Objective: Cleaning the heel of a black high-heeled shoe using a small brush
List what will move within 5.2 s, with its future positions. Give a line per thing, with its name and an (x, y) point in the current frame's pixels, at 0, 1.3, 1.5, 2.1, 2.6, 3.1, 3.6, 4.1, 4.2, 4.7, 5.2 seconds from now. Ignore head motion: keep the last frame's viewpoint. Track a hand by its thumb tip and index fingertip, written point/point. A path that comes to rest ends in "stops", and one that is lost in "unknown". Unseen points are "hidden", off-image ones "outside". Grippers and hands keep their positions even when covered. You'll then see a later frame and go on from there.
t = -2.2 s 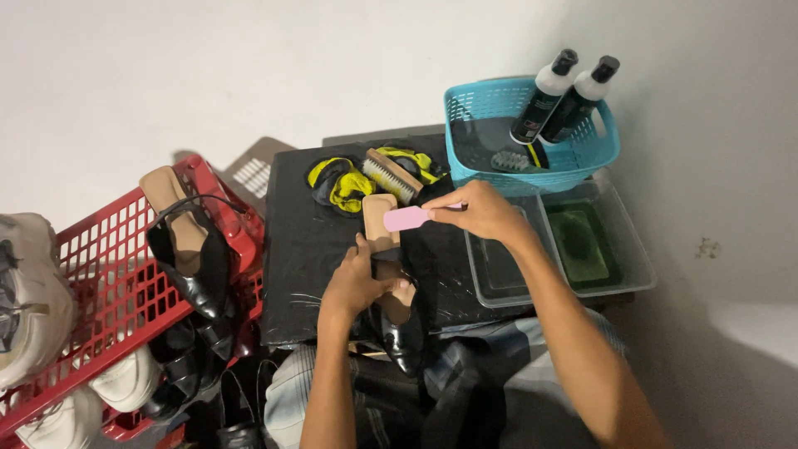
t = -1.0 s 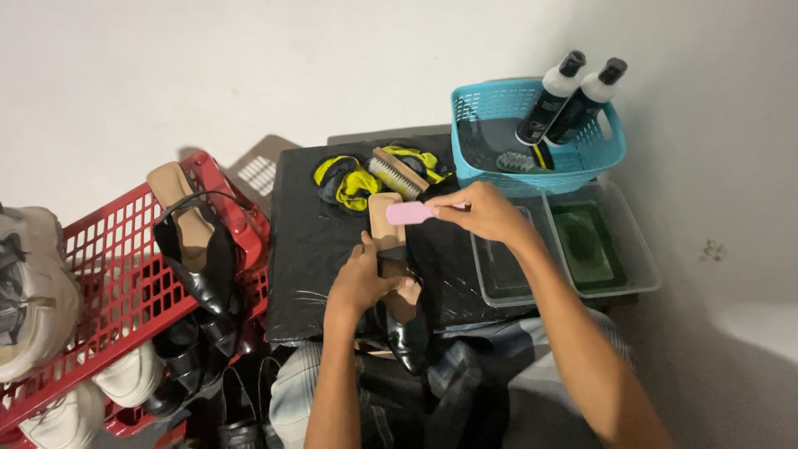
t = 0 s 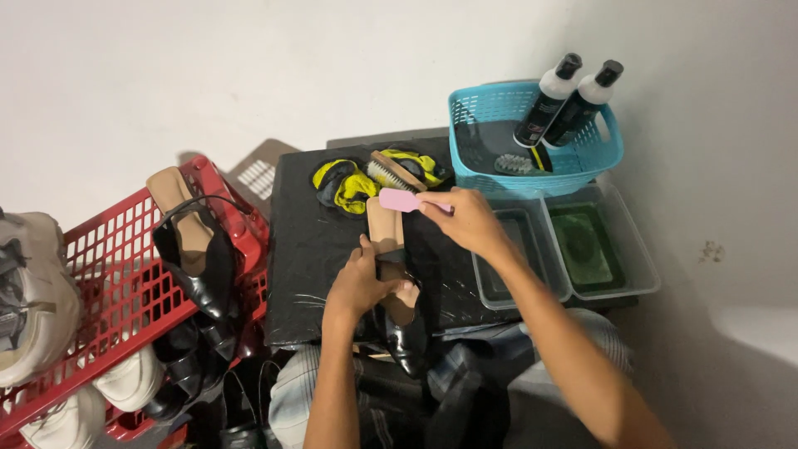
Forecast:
small pink brush: (413, 202) (403, 199) (399, 205) (396, 211) (395, 217) (396, 221) (397, 212) (396, 213) (394, 213) (396, 207) (396, 218)
right hand: (424, 205)/(417, 193) (414, 206)/(404, 193) (411, 206)/(401, 194) (411, 214)/(401, 201) (410, 219)/(401, 202) (410, 224)/(402, 206) (409, 220)/(399, 203) (411, 216)/(401, 199) (408, 220)/(400, 203) (407, 217)/(399, 200) (415, 218)/(405, 201)

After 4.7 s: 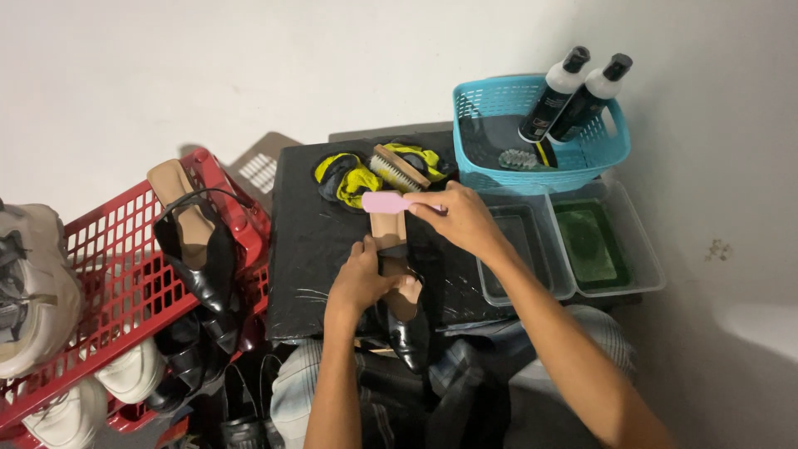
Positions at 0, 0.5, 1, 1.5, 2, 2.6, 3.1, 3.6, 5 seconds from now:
small pink brush: (399, 202) (398, 214) (394, 217) (397, 204) (400, 201) (392, 197) (411, 189) (420, 192) (424, 208)
right hand: (410, 213)/(401, 195) (418, 214)/(408, 197) (412, 218)/(402, 203) (414, 213)/(404, 199) (417, 204)/(408, 192) (405, 208)/(398, 197) (419, 196)/(413, 185) (427, 193)/(426, 185) (434, 210)/(430, 196)

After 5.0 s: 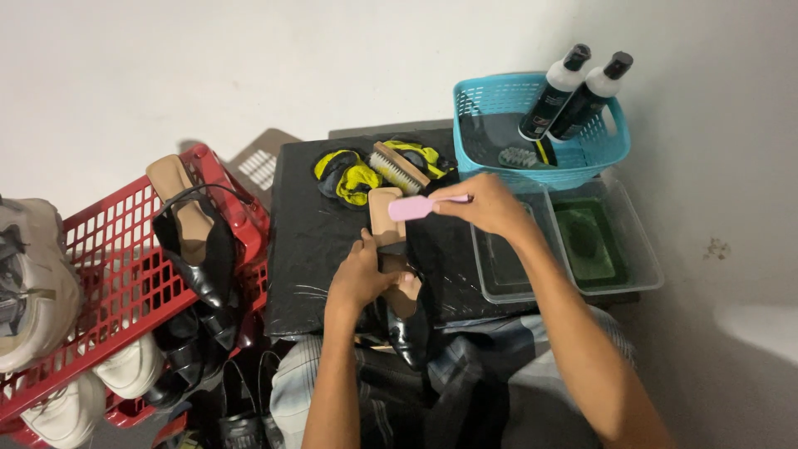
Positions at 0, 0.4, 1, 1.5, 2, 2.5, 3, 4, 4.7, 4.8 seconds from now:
small pink brush: (424, 206) (422, 211) (421, 192) (400, 192) (391, 210) (396, 214) (399, 198) (396, 216) (396, 210) (402, 200)
right hand: (434, 208)/(430, 194) (433, 208)/(428, 194) (430, 194)/(426, 185) (413, 201)/(404, 185) (407, 209)/(399, 196) (413, 215)/(402, 201) (410, 210)/(402, 196) (414, 218)/(405, 205) (415, 212)/(406, 199) (415, 206)/(406, 193)

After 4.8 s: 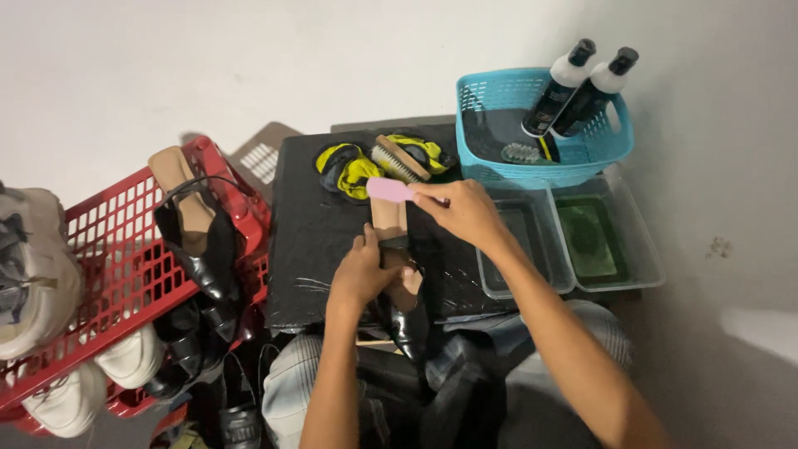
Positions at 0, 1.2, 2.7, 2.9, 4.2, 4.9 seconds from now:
small pink brush: (403, 192) (396, 211) (392, 198) (389, 197) (403, 181) (402, 185)
left hand: (405, 269)/(366, 226) (406, 269)/(371, 231) (397, 256)/(371, 221) stops
right hand: (416, 199)/(407, 185) (410, 218)/(401, 207) (401, 207)/(390, 190) (399, 206)/(388, 186) (410, 191)/(403, 181) (412, 195)/(408, 183)

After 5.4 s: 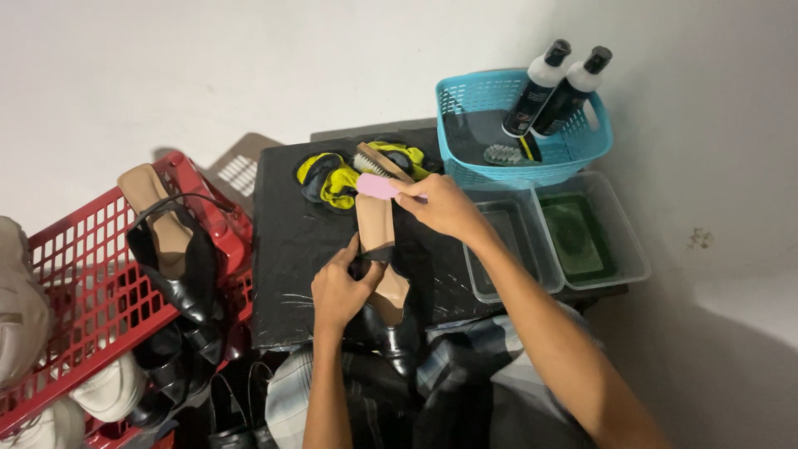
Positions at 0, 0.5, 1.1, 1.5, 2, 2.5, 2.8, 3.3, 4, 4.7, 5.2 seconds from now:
small pink brush: (390, 190) (382, 203) (377, 200) (381, 189) (374, 191) (381, 190) (379, 193) (374, 192) (375, 195) (376, 196) (383, 190)
right hand: (399, 198)/(394, 188) (393, 208)/(387, 196) (393, 204)/(384, 191) (395, 196)/(391, 190) (395, 199)/(378, 189) (409, 196)/(393, 194) (408, 202)/(393, 203) (400, 201)/(383, 199) (406, 204)/(372, 190) (410, 208)/(374, 197) (420, 201)/(382, 189)

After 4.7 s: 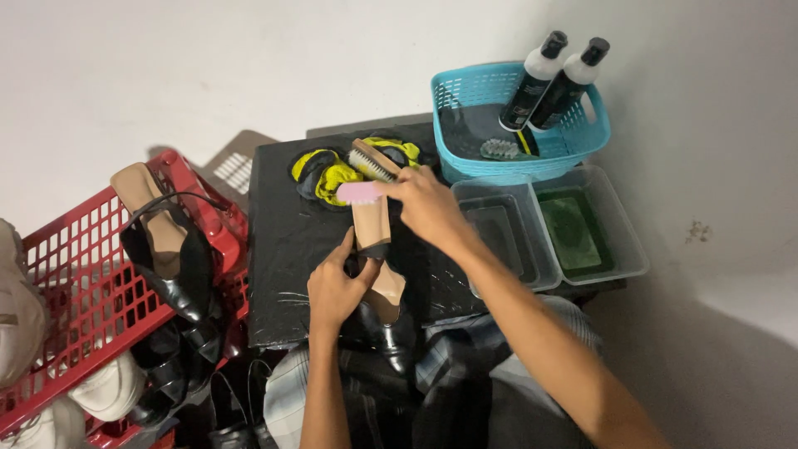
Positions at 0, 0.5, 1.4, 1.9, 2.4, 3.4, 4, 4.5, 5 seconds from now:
small pink brush: (373, 192) (380, 186) (378, 180) (381, 184) (380, 188) (389, 204) stops
right hand: (407, 204)/(371, 193) (417, 197)/(379, 185) (415, 197)/(378, 180) (417, 197)/(391, 184) (401, 203)/(388, 195) (409, 219)/(424, 220) (408, 210)/(412, 217) (413, 212)/(415, 207) (409, 207)/(412, 203)

